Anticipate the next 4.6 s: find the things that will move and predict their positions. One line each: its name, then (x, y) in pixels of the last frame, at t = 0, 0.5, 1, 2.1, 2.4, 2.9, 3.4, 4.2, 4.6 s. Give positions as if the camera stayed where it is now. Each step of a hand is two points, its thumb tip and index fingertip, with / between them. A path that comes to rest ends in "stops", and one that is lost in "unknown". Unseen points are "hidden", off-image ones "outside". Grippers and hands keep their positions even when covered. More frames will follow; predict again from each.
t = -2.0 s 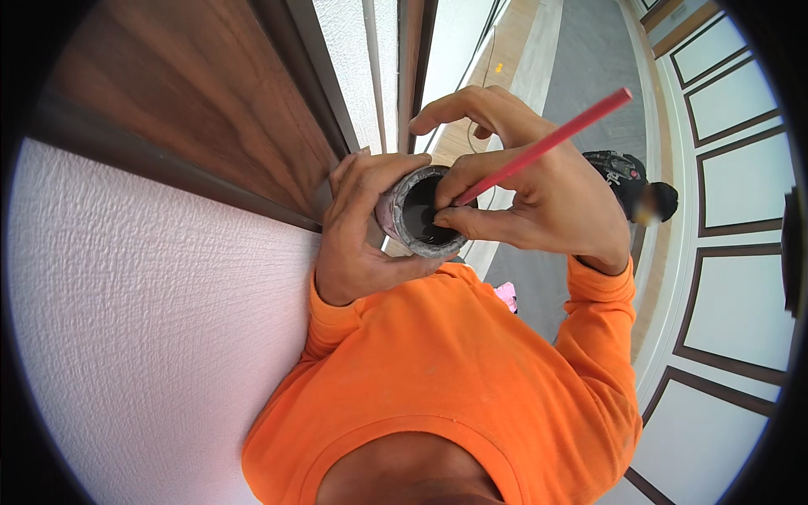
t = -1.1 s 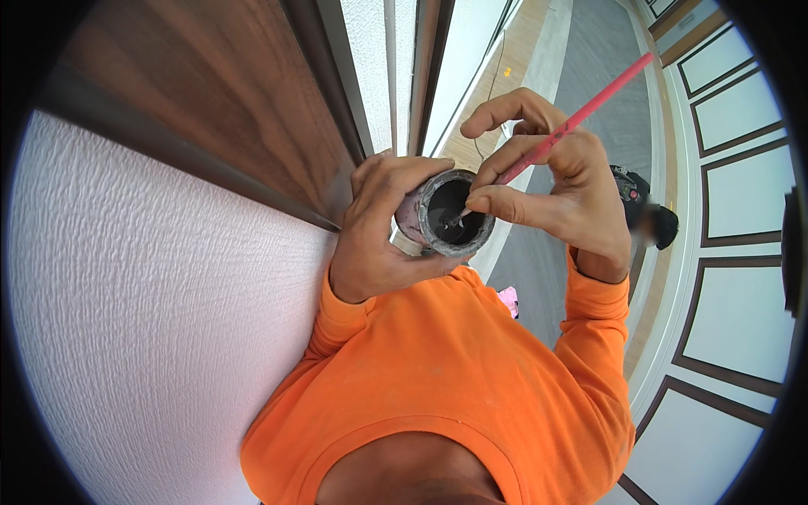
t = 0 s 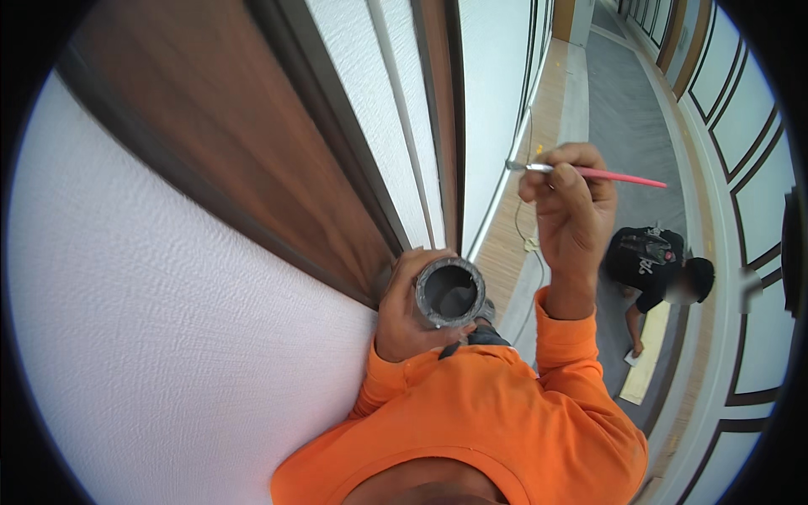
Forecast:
small can of dark paint: (449, 293) (432, 301) (431, 305) (439, 302) (445, 306) (452, 308) (458, 295) (448, 302) (449, 305)
thin red-handled paintbrush: (587, 173) (521, 41) (506, 27) (543, 97) (564, 94) (560, 74) (564, 244) (567, 198) (571, 101)
left hand: (474, 331)/(446, 256) (461, 331)/(430, 264) (460, 336)/(430, 269) (460, 341)/(434, 267) (460, 342)/(444, 269) (464, 347)/(450, 268) (467, 332)/(453, 259) (458, 334)/(442, 268) (461, 338)/(446, 268)
right hand: (559, 171)/(551, 155) (456, 24)/(454, 12) (434, 18)/(431, 11) (475, 74)/(480, 63) (489, 56)/(498, 45) (504, 58)/(510, 51) (494, 294)/(511, 284) (536, 196)/(535, 198) (502, 78)/(511, 72)

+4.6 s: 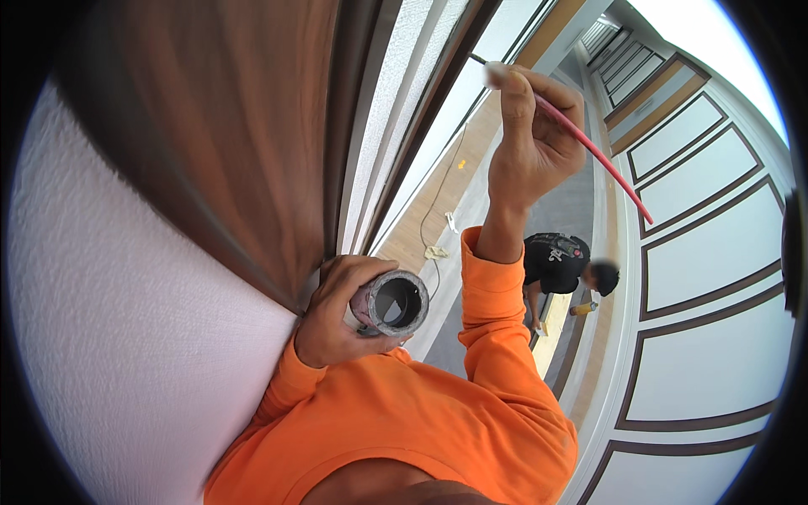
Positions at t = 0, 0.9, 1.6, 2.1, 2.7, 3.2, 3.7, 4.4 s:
thin red-handled paintbrush: (574, 129) (573, 111) (574, 113) (580, 107) (595, 92) (584, 104) (581, 109) (580, 125)
right hand: (510, 82)/(519, 79) (501, 43)/(526, 36) (497, 42)/(519, 36) (499, 34)/(521, 28) (515, 17)/(525, 10) (493, 33)/(513, 24) (491, 44)/(511, 35) (487, 55)/(506, 46)

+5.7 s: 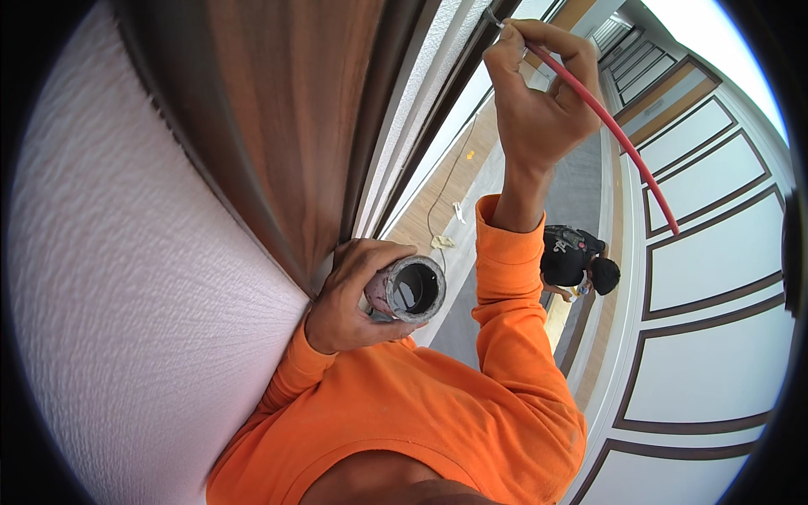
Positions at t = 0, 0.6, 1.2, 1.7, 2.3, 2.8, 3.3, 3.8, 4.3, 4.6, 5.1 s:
small can of dark paint: (409, 288) (409, 288) (408, 288) (409, 289) (373, 293) (344, 298) (339, 303) (340, 291) (341, 290) (348, 286) (348, 340)
thin red-handled paintbrush: (600, 110) (609, 116) (586, 119) (591, 129) (545, 165) (496, 160) (465, 138) (463, 130) (473, 135) (481, 134) (537, 144)
right hand: (506, 36)/(524, 29) (513, 30)/(532, 23) (500, 48)/(515, 43) (502, 52)/(520, 49) (538, 144)/(534, 135) (471, 143)/(473, 137) (449, 138)/(440, 140) (444, 133)/(437, 135) (453, 135)/(449, 131) (460, 129)/(457, 123) (489, 121)/(506, 118)

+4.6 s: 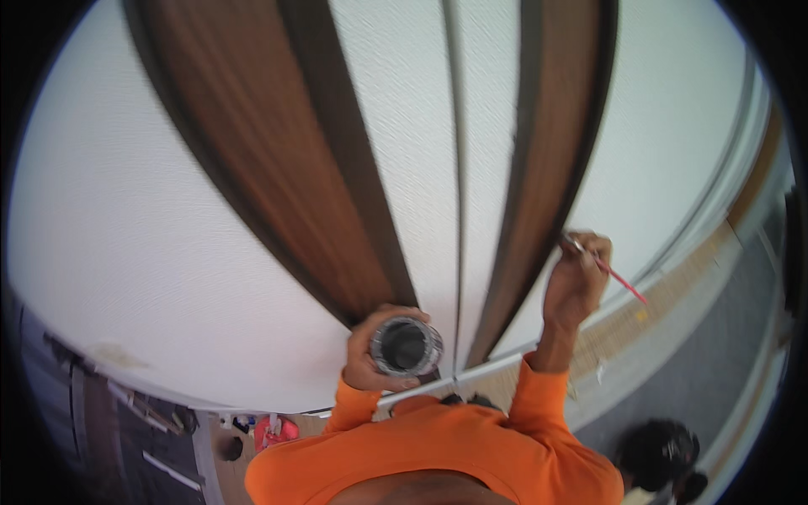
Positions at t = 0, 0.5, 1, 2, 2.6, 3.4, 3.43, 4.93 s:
small can of dark paint: (405, 346) (374, 387) (339, 393) (337, 397) (338, 397) (331, 410) (333, 408) (335, 399)
thin red-handled paintbrush: (606, 268) (615, 269) (614, 301) (600, 295) (598, 302) (597, 346) (594, 346) (584, 326)
left hand: (417, 384)/(408, 314) (377, 425)/(387, 357) (347, 432)/(349, 361) (341, 436)/(346, 366) (342, 436)/(347, 367) (338, 446)/(343, 378) (338, 446)/(343, 378) (340, 438)/(344, 369)
right hand: (585, 254)/(586, 248) (571, 231)/(592, 232) (561, 227)/(567, 217) (545, 195)/(538, 195) (551, 195)/(532, 193) (549, 222)/(530, 225) (549, 222)/(529, 225) (537, 217)/(523, 221)

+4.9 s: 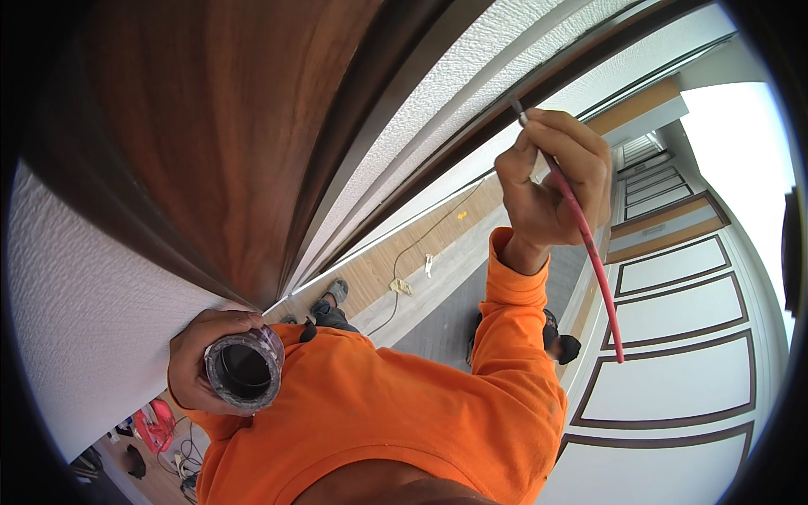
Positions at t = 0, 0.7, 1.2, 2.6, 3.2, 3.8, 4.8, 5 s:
thin red-handled paintbrush: (583, 225) (568, 226) (573, 227) (568, 236) (565, 236) (566, 236) (562, 241) (557, 241)
right hand: (521, 123)/(534, 126) (505, 132)/(511, 131) (514, 127)/(520, 126) (507, 136)/(510, 133) (504, 136)/(507, 133) (507, 133)/(508, 132) (501, 139)/(503, 137) (498, 141)/(499, 136)

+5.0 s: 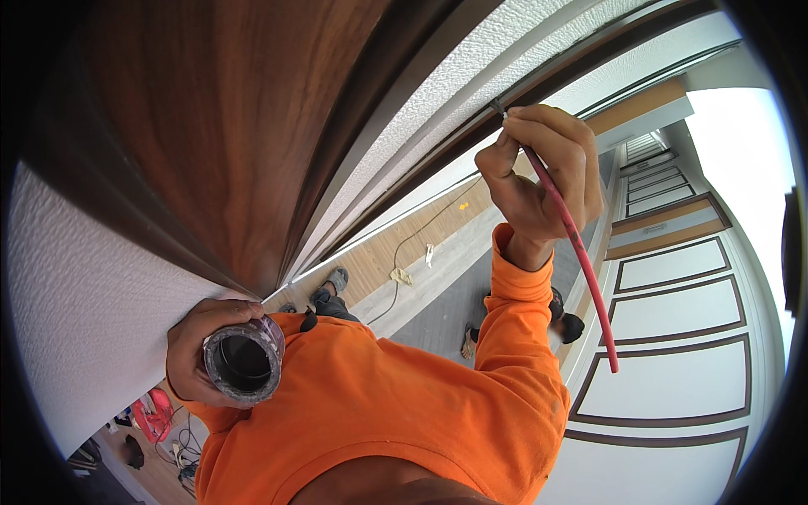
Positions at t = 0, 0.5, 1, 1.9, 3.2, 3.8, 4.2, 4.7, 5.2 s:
small can of dark paint: (244, 360) (244, 358) (244, 358) (245, 359) (270, 343) (266, 328) (259, 327) (236, 327) (246, 358)
thin red-handled paintbrush: (571, 230) (578, 230) (575, 233) (575, 231) (596, 253) (532, 244) (535, 261) (522, 257) (502, 270)
left hand: (271, 403)/(241, 312) (270, 402)/(243, 311) (270, 403)/(242, 314) (269, 405)/(243, 313) (299, 387)/(280, 299) (302, 371)/(264, 273) (289, 357)/(254, 279) (274, 365)/(223, 275) (285, 391)/(229, 300)
right hand: (513, 128)/(516, 122) (517, 124)/(524, 120) (515, 130)/(518, 125) (516, 129)/(520, 124) (526, 259)/(538, 247) (482, 259)/(485, 248) (489, 273)/(487, 268) (470, 286)/(464, 275) (454, 317)/(433, 301)

